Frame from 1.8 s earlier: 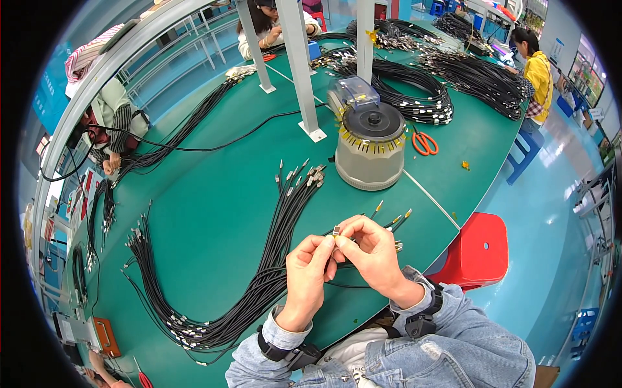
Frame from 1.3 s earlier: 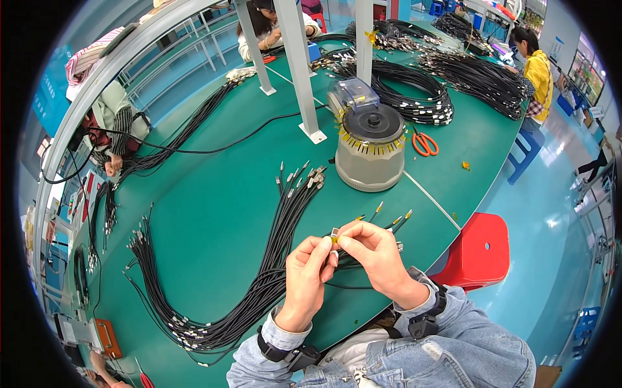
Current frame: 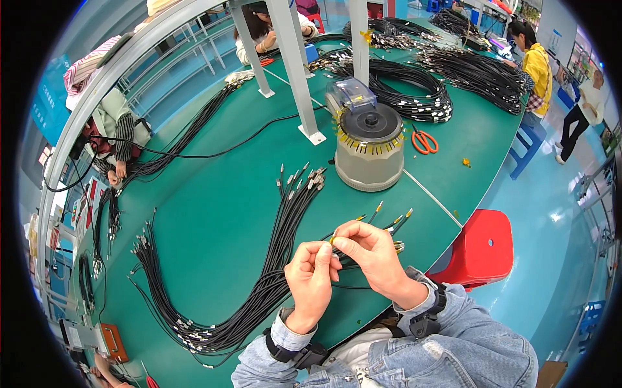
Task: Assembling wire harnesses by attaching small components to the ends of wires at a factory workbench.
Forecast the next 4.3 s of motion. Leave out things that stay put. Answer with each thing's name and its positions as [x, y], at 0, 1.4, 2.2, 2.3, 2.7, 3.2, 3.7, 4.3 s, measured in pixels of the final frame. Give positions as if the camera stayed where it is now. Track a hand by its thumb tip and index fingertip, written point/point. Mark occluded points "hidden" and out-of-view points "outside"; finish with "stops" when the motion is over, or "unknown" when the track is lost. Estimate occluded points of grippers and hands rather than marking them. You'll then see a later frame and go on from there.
black cable with metal connector: [333, 240] [334, 240] [351, 247] [352, 248] hidden hidden hidden hidden
black cable with metal connector: hidden hidden hidden hidden hidden [287, 203] [324, 205] [320, 229]
piece of yellow tape: hidden hidden hidden hidden [404, 117] [404, 139] [353, 223] [320, 238]
left hand: [327, 246]/[331, 250] [325, 243]/[341, 256] [363, 273]/[363, 251] [364, 274]/[364, 251] [316, 239]/[312, 226] [298, 218]/[292, 216] [325, 217]/[329, 211] [317, 245]/[321, 234]
right hand: [341, 242]/[337, 240] [340, 244]/[337, 246] [430, 138]/[425, 140] [420, 120]/[417, 123] [405, 117]/[405, 122] [411, 136]/[408, 142] [361, 226]/[361, 227] [326, 242]/[327, 240]

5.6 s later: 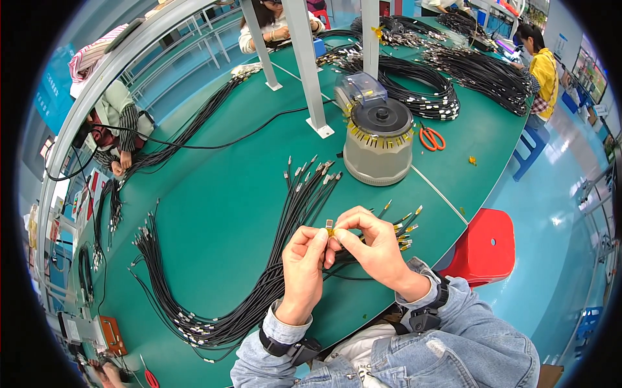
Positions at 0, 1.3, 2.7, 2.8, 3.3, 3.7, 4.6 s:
black cable with metal connector: [329, 224] [330, 221] [330, 230] [329, 230] [336, 232] [361, 236] hidden
piece of yellow tape: [330, 233] [328, 228] [329, 237] [328, 237] [341, 226] hidden hidden
left hand: [321, 232]/[326, 237] [323, 237]/[321, 235] [322, 238]/[332, 249] [321, 239]/[332, 250] [332, 247]/[342, 250] [358, 256]/[362, 240] [334, 201]/[329, 195]
right hand: [339, 235]/[339, 234] [338, 232]/[336, 231] [331, 233]/[328, 231] [331, 234]/[328, 234] [343, 228]/[334, 233] [411, 179]/[398, 180] [418, 115]/[416, 121]

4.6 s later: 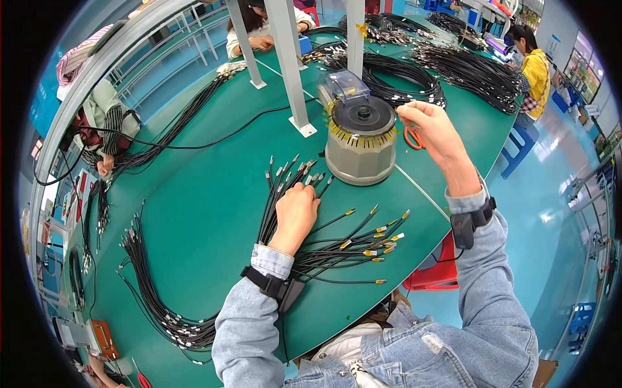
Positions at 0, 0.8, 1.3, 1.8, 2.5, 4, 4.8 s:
black cable with metal connector: [305, 186] [314, 211] [319, 217] [321, 217] [316, 222] [313, 222] [317, 228]
piece of yellow tape: [397, 113] [321, 226] [317, 226] [319, 227] [317, 230] [311, 230] [316, 233]
left hand: [316, 201]/[310, 195] [309, 229]/[315, 219] [312, 234]/[318, 222] unknown
right hand: [400, 114]/[398, 120] [326, 231]/[328, 231] [323, 230]/[327, 231] [327, 229]/[332, 231] [328, 236]/[329, 233] [319, 234]/[321, 232] [318, 233]/[315, 231]

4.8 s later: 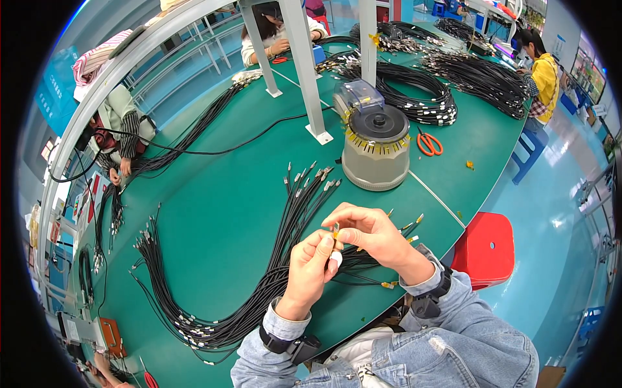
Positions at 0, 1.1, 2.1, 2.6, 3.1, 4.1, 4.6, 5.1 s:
black cable with metal connector: [336, 230] [354, 244] hidden hidden hidden hidden hidden hidden
black cable with metal connector: hidden hidden [306, 192] [307, 192] [344, 209] [347, 223] stops
piece of yellow tape: hidden hidden [418, 133] [419, 171] [354, 222] [344, 231] stops
left hand: [326, 236]/[339, 245] [348, 247]/[352, 239] [314, 209]/[310, 205] [306, 201]/[304, 198] [337, 223]/[343, 211] unknown
right hand: [337, 234]/[334, 232] [426, 156]/[417, 159] [424, 134]/[421, 138] [424, 175]/[422, 181] [358, 229]/[362, 230] [351, 237]/[356, 236] [354, 237]/[359, 235] [356, 238]/[361, 236]

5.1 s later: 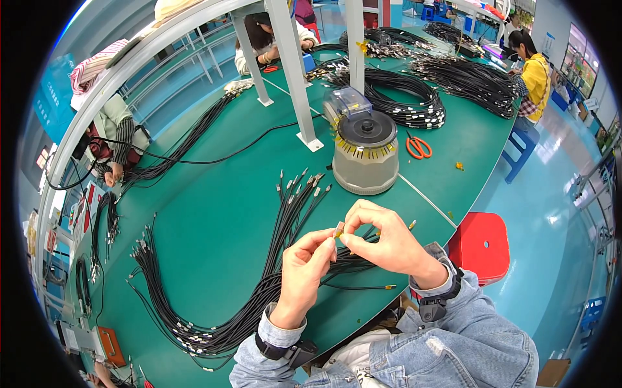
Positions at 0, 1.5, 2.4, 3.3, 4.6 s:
black cable with metal connector: [339, 227] [335, 230] [332, 229] [328, 230] [326, 236]
piece of yellow tape: [338, 234] [335, 238] [331, 237] [326, 238] [326, 233]
left hand: [331, 241]/[337, 232] [325, 238]/[331, 243] [324, 242]/[327, 246] [317, 241]/[325, 248] [320, 240]/[333, 253]
right hand: [347, 240]/[351, 238] [343, 242]/[342, 240] [341, 241]/[340, 230] [334, 243]/[336, 242] [333, 231]/[329, 236]

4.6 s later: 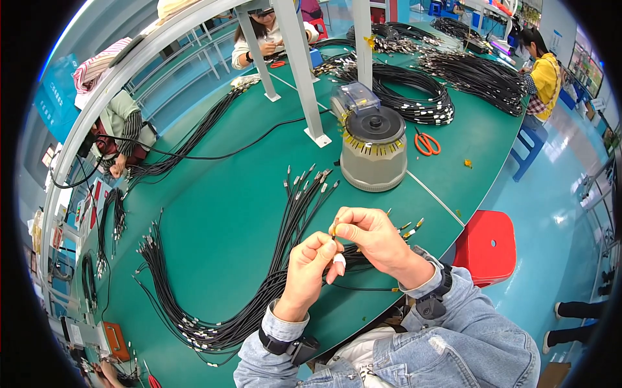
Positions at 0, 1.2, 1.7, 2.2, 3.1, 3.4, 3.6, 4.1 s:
black cable with metal connector: hidden [299, 219] [343, 186] [346, 194] [339, 222] stops
piece of yellow tape: hidden hidden [397, 142] [390, 155] [335, 230] [336, 233] stops
left hand: [327, 237]/[340, 250] [301, 227]/[296, 226] [324, 206]/[324, 204] [338, 207]/[343, 204] [327, 238]/[333, 230] [332, 240]/[336, 232] [332, 236]/[335, 234] [326, 231]/[332, 240]
right hand: [340, 228]/[336, 233] [399, 190]/[398, 190] [400, 138]/[399, 147] [393, 156]/[389, 159] [343, 234]/[346, 235] [343, 234]/[347, 237] [344, 238]/[346, 238] [346, 239]/[345, 240]

